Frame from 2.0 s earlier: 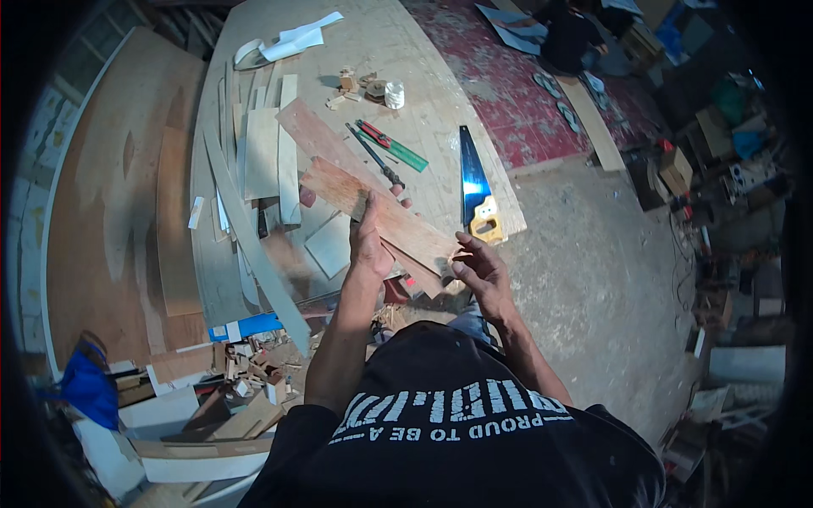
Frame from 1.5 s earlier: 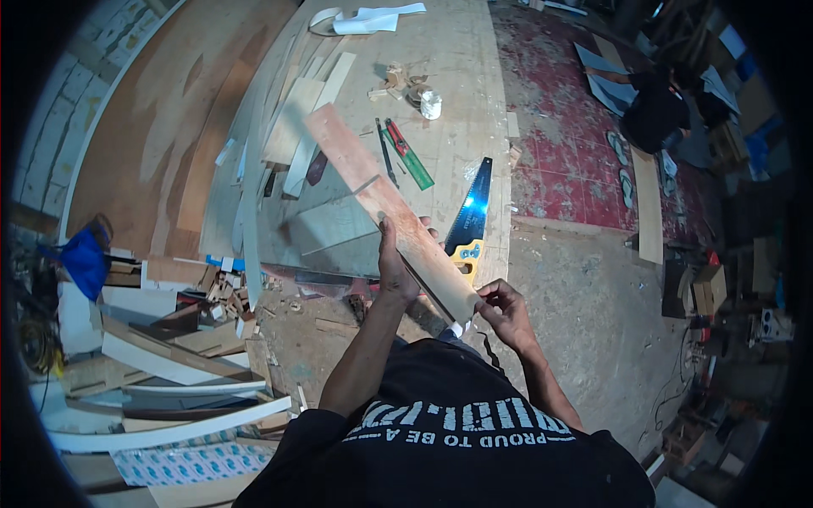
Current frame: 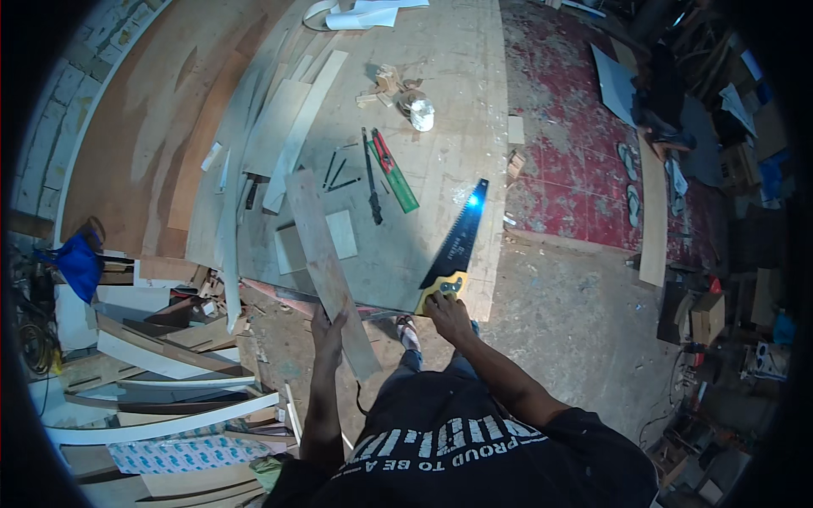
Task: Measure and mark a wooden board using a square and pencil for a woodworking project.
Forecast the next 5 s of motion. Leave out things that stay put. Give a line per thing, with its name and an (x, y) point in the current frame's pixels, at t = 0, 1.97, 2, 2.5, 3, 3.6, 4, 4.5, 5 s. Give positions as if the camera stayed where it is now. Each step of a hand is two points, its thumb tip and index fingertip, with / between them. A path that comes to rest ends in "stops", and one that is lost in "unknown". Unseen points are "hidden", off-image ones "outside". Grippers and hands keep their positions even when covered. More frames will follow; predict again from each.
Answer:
long reddish wooden strip: (325, 267) (428, 276) (431, 273) (444, 246) (463, 281) (424, 280) (446, 282) stops
short reddish wooden strip: (346, 317) (420, 315) (423, 310) (443, 286) (494, 320) (467, 282) (425, 278) (407, 277) (413, 278)
hand saw with yellow handle: (455, 254) (474, 159) stops
dark pencil: (343, 185) (477, 280) (480, 290) (469, 309) (522, 331) (500, 264) (456, 262) (433, 260) (445, 262)
left hand: (345, 310)/(336, 296) (425, 312)/(422, 299) (428, 305)/(426, 294) (446, 283)/(440, 279) (425, 252)/(416, 228) (374, 288)/(368, 270) (369, 289)/(363, 279) (373, 287)/(368, 279) (365, 290)/(368, 277)
right hand: (431, 316)/(431, 303) (466, 291)/(468, 282) (469, 306)/(473, 296) (431, 329)/(462, 308) (504, 360)/(519, 330) (506, 290)/(501, 274) (468, 295)/(461, 267) (451, 289)/(439, 264) (450, 296)/(447, 269)

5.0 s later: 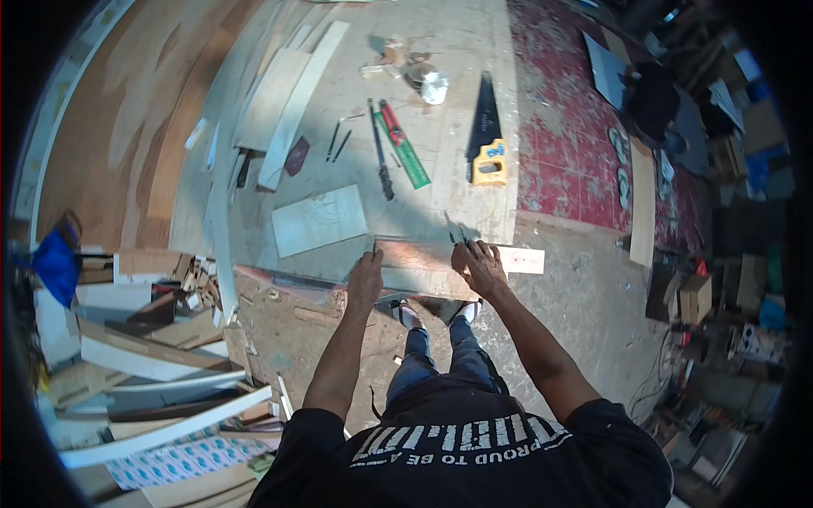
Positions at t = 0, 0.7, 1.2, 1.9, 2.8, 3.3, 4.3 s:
dark pencil: (464, 237) (486, 239) (485, 238) (483, 238) (486, 241) (434, 249) (434, 252)
left hand: (374, 269)/(378, 255) (375, 263)/(375, 253) (374, 264)/(375, 253) (373, 260)/(373, 247) (387, 256)/(378, 252) (387, 258)/(378, 255) (319, 251)/(298, 203)
right hand: (465, 274)/(462, 245) (487, 265)/(487, 255) (485, 269)/(484, 256) (484, 267)/(483, 252) (485, 269)/(484, 253) (447, 277)/(440, 257) (459, 278)/(441, 256)

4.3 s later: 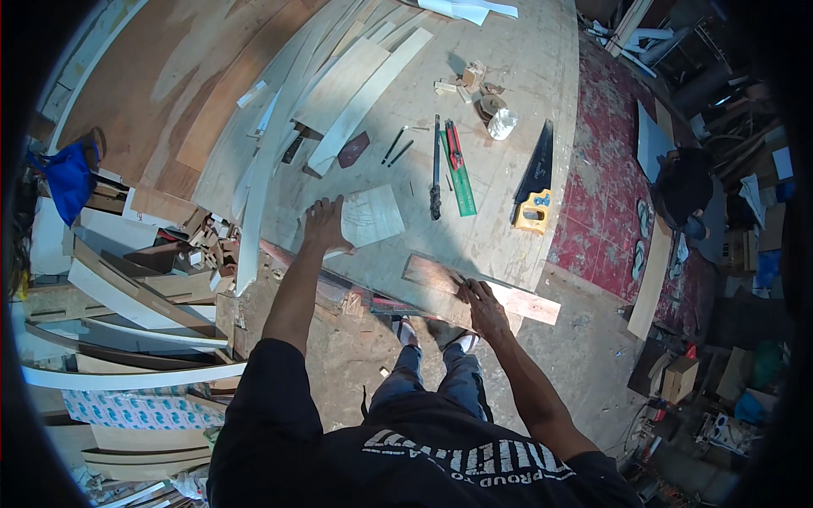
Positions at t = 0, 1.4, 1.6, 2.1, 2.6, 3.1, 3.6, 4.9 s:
dark pencil: (460, 279) (469, 267) (472, 264) (468, 266) (463, 279) (458, 276) stops
pale rectangular plywood piece: (356, 221) (399, 277) (400, 276) (400, 277) (400, 277) (402, 277) (403, 276) (351, 238)
left hand: (348, 249)/(340, 196) (401, 288)/(404, 274) (399, 288)/(403, 274) (400, 292)/(405, 273) (403, 291)/(404, 272) (402, 287)/(404, 269) (406, 285)/(406, 268) (411, 278)/(415, 271)
right hand: (477, 310)/(466, 286) (470, 297)/(467, 279) (470, 291)/(469, 277) (470, 299)/(465, 278) stops

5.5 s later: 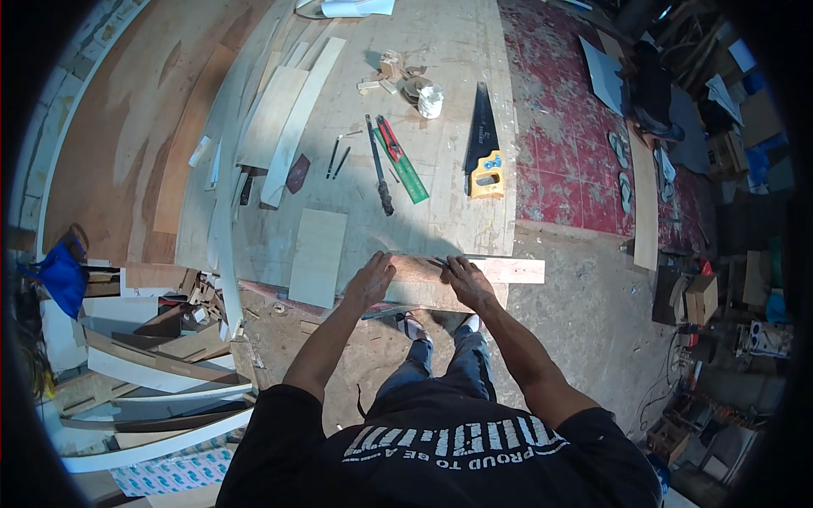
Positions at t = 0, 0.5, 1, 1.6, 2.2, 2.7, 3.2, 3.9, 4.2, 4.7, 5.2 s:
long reddish wooden strip: (467, 269) (466, 268) (463, 267) (465, 270) (462, 263) (452, 263) (458, 271) (454, 268) (441, 270) (451, 270) (457, 270)
dark pencil: (440, 262) (442, 261) (437, 260) (474, 256) (392, 244) (396, 245) (481, 253) (408, 252) (372, 248) (394, 247) (473, 254)
left hand: (387, 280)/(387, 271) (389, 267)/(381, 267) (412, 278)/(383, 258) (418, 278)/(385, 260) (423, 276)/(397, 260) (423, 269)/(391, 261) (415, 277)/(391, 263) stops
right hand: (453, 282)/(447, 270) (460, 282)/(450, 265) (447, 280)/(443, 269) (483, 275)/(472, 263) (399, 248)/(395, 247) (409, 250)/(411, 248) (491, 252)/(493, 253) (430, 254)/(422, 250) (376, 251)/(373, 247) (402, 250)/(402, 249) (483, 255)/(481, 254)

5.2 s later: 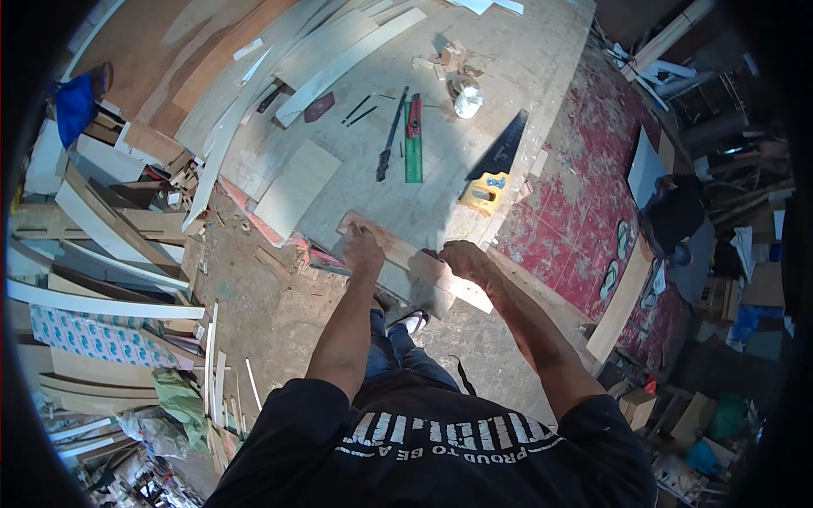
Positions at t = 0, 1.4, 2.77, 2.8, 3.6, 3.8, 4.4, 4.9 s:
short reddish wooden strip: (390, 246) (394, 246) (441, 409) (442, 408) (454, 287) (445, 291) (436, 259) (422, 255)
dark pencil: (438, 254) (460, 377) (458, 404) (458, 404) (474, 290) (466, 292) (457, 260) (443, 253)
left hand: (377, 250)/(361, 230) (354, 232)/(366, 221) (404, 261)/(412, 244) (403, 260)/(410, 245) (415, 285)/(413, 278) (427, 299)/(427, 288) (356, 217)/(363, 229) (344, 194)/(350, 202)
right hand: (447, 259)/(446, 258) (446, 387)/(453, 378) (427, 401)/(444, 406) (427, 400)/(445, 405) (439, 309)/(467, 292) (431, 312)/(458, 293) (425, 285)/(451, 262) (412, 280)/(437, 257)

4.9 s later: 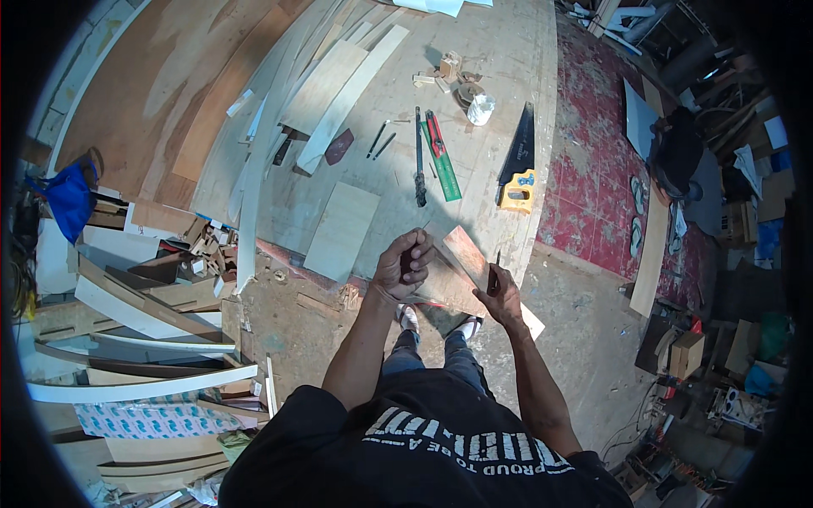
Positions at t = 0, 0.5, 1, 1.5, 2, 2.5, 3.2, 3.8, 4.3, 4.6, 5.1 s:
long reddish wooden strip: (485, 282) (480, 280) (480, 283) (477, 283) (480, 285) (482, 283) (492, 254) (496, 255) (497, 256) (496, 257) (460, 252)
short reddish wooden strip: (478, 267) (456, 255) (453, 257) (450, 256) (454, 259) (457, 259) (462, 241) (466, 243) (465, 243) (466, 243) (428, 255)
dark pencil: (497, 260) (476, 244) (476, 246) (471, 245) (487, 258) (487, 255) (487, 228) (490, 231) (494, 230) (493, 231) (451, 231)
left hand: (409, 233)/(417, 240) (400, 237)/(395, 233) (419, 246)/(429, 219) (411, 239)/(427, 216) (421, 240)/(421, 225) (424, 233)/(420, 229) (425, 226)/(417, 224) (423, 225)/(423, 210) (422, 224)/(428, 212) (421, 226)/(428, 214) (383, 260)/(381, 245)
right hand: (475, 293)/(492, 265) (459, 274)/(470, 250) (453, 276)/(469, 251) (458, 268)/(465, 257) (469, 285)/(479, 274) (469, 284)/(482, 268) (480, 259)/(483, 250) (481, 261)/(485, 252) (485, 261)/(489, 250) (485, 264)/(489, 248) (458, 265)/(452, 240)

